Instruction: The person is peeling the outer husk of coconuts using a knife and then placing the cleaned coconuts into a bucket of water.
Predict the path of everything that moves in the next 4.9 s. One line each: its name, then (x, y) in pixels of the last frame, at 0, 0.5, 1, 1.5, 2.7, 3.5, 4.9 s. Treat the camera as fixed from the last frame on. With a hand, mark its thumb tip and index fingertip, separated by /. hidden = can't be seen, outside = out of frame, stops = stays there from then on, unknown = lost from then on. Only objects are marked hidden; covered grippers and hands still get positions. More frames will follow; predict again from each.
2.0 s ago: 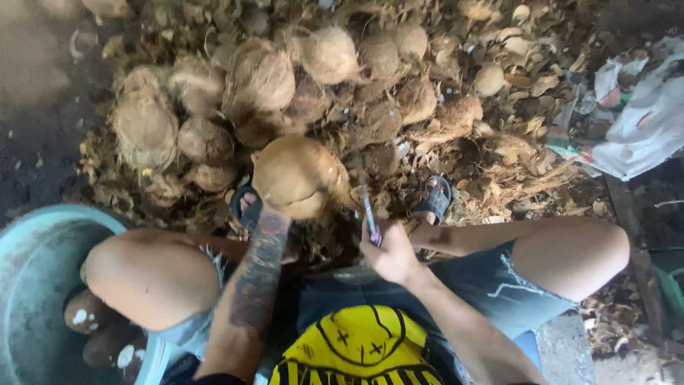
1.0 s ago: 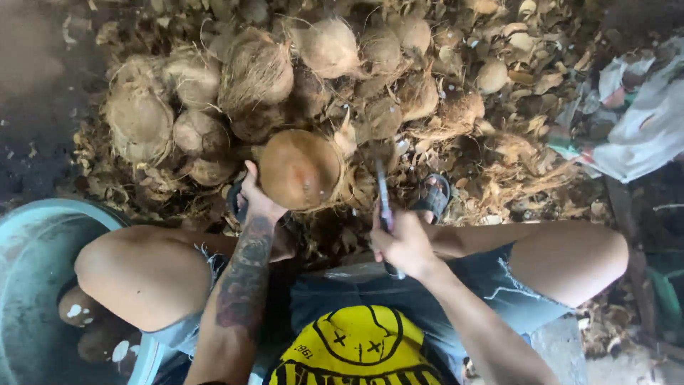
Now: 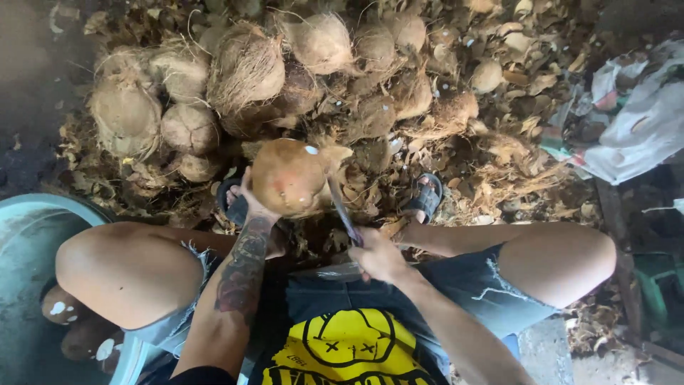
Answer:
curved machete knife: (344, 212) (478, 270) (407, 187) (360, 196) (570, 322) (396, 183) (369, 158)
smooth brown coconut with white spots: (289, 176) (290, 174) (293, 160) (293, 169) (283, 175) (262, 147) (310, 172)
left hand: (261, 162)/(282, 161) (249, 165)/(272, 158) (240, 151)/(275, 136) (245, 160)/(270, 147) (236, 163)/(263, 152) (222, 146)/(249, 137) (263, 159)/(295, 152)
right hand: (350, 235)/(351, 240) (350, 250)/(363, 261) (369, 245)/(376, 252) (361, 246)/(366, 256) (384, 281)/(393, 290) (367, 243)/(361, 250) (348, 167)/(344, 185)

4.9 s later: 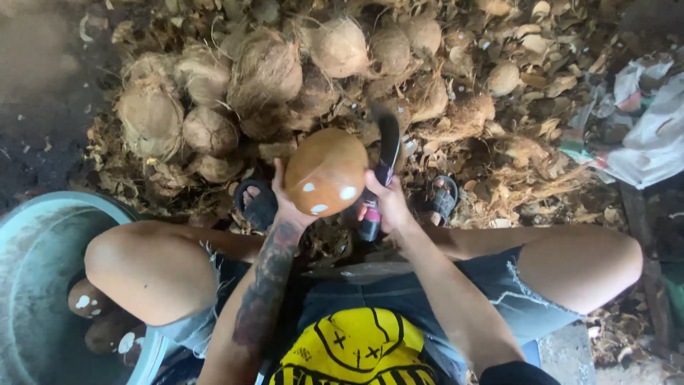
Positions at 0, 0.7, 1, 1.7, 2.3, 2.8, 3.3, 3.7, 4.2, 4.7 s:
curved machete knife: (386, 158) (346, 181) (363, 185) (358, 182) (384, 162) hidden hidden hidden hidden hidden
smooth brown coconut with white spots: (326, 172) (313, 165) (313, 168) (315, 168) (308, 162) (331, 178) (375, 173) (347, 177) (54, 188) (25, 327)
left hand: (281, 159)/(312, 153) (287, 158)/(297, 157) (285, 158)/(297, 155) (285, 159)/(299, 157) (280, 153)/(291, 149) (334, 177)/(312, 145) (354, 178)/(337, 149) (312, 153)/(327, 138) outside outside
right hand: (365, 167)/(361, 186) (357, 220)/(358, 212) (365, 217)/(367, 215) (357, 218)/(358, 213) (376, 199)/(380, 202) (370, 165)/(370, 163) (391, 148)/(365, 143) (373, 132)/(358, 133) (42, 176)/(25, 90) (29, 303)/(33, 272)

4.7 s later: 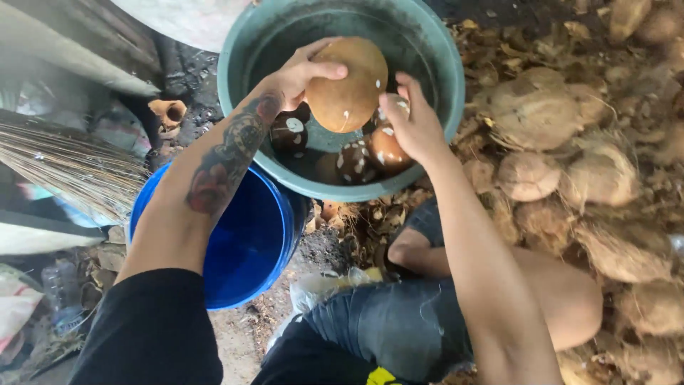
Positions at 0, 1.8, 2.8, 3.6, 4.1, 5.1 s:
curved machete knife: hidden hidden (472, 347) (486, 362) (518, 384) (489, 334)
left hand: (345, 71)/(352, 43) (678, 118)/(665, 114) (459, 318)/(482, 316) (424, 254)/(426, 253) (402, 259)/(403, 247) (403, 220)/(414, 217)

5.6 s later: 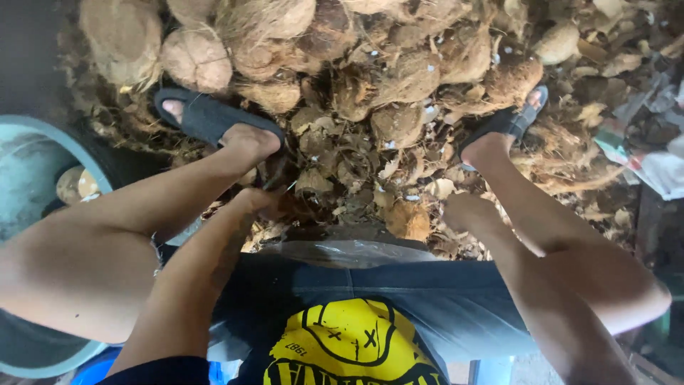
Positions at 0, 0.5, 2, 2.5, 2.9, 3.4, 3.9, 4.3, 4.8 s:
curved machete knife: (469, 127) (638, 75) (342, 142) (338, 227) (349, 180) (372, 152) (342, 178) stops
hairy brown coconut: (398, 124) (398, 124) (301, 131) (276, 114) (265, 112) (309, 145) (319, 164) (329, 173) (321, 108)
tuft of husk fibers: hidden hidden hidden hidden hidden hidden hidden (476, 71) (438, 97)
left hand: (286, 218)/(287, 202) (382, 146)/(369, 156) (270, 104)/(281, 89) (238, 95)/(254, 87) (213, 90)/(244, 72) (286, 110)/(315, 112) (315, 126)/(330, 127) (321, 195)/(302, 141) (323, 110)/(279, 99)
right hand: (439, 218)/(452, 224) (587, 118)/(586, 126) (346, 161)/(355, 148) (356, 219)/(364, 236) (367, 212)/(374, 194) (383, 185)/(396, 171) (314, 154)/(318, 151) (500, 81)/(496, 65) (370, 104)/(366, 113)

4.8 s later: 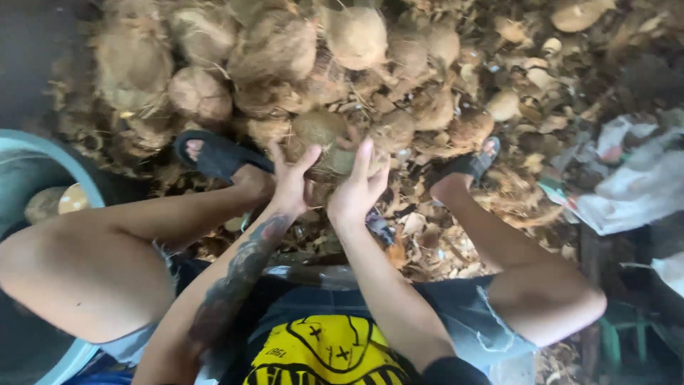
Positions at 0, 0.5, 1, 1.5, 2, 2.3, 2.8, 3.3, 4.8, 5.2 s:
hairy brown coconut: (324, 144) (336, 193) (329, 187) (326, 219) (330, 207) (330, 223) (331, 212) (332, 194) (339, 200) (337, 201)
tuft of husk fibers: (417, 143) (379, 166) (377, 148) (425, 159) (352, 190) (363, 188) (378, 185) (382, 181) (433, 156) (367, 194)
left hand: (322, 148)/(281, 138) (346, 152)/(347, 150) (320, 152)/(343, 159) (304, 220)/(339, 187) (340, 218)/(346, 181) (332, 241)/(352, 192) (322, 221)/(340, 169) (314, 188)/(339, 154) (340, 185)/(333, 166) (340, 187)/(334, 165)
right hand: (365, 143)/(361, 150) (365, 142)/(356, 174) (429, 128)/(400, 167) (466, 127)/(459, 136) (337, 191)/(332, 182) (382, 189)/(392, 178) (364, 179)/(374, 179) (358, 176)/(360, 174) (420, 162)/(422, 160) (361, 190)/(365, 174)

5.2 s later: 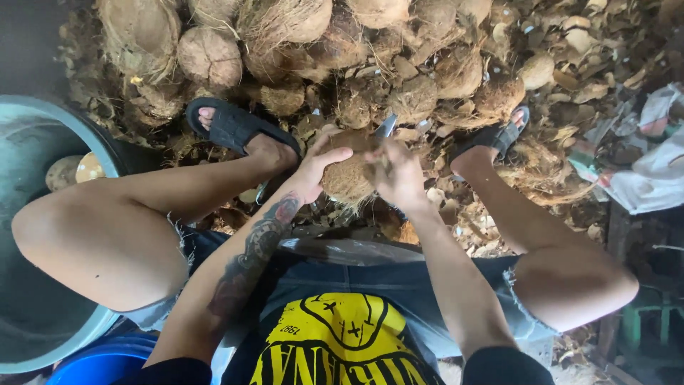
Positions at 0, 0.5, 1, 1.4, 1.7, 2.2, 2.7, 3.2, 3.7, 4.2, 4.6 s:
curved machete knife: (386, 134) (386, 134) (386, 134) (386, 134) (386, 134) (386, 134) (386, 134) (386, 134) (384, 149) (385, 230) (416, 180)
hairy brown coconut: (351, 167) (348, 157) (352, 165) (351, 168) (351, 158) (345, 165) (313, 154) (282, 128) (298, 126) (307, 134) (314, 132)
tuft of husk fibers: (383, 160) (429, 163) (455, 121) (447, 125) (440, 128) (430, 134) (615, 122) hidden hidden hidden hidden
left hand: (354, 152)/(349, 128) (342, 128)/(336, 120) (353, 153)/(346, 129) (355, 161)/(357, 132) (334, 142)/(354, 124) (321, 133)/(346, 131) (292, 128)/(313, 134) (249, 106)/(287, 96) (257, 100)/(291, 96) (291, 121)/(293, 113) (296, 124)/(294, 111)
right hand: (376, 156)/(381, 139) (343, 179)/(357, 147) (440, 131)/(444, 135) (379, 144)/(381, 146) (415, 132)/(420, 137) (421, 132)/(423, 130) (564, 126)/(577, 86) (476, 162)/(485, 148) (380, 196)/(386, 180) (365, 221)/(362, 223) (359, 227)/(361, 237)

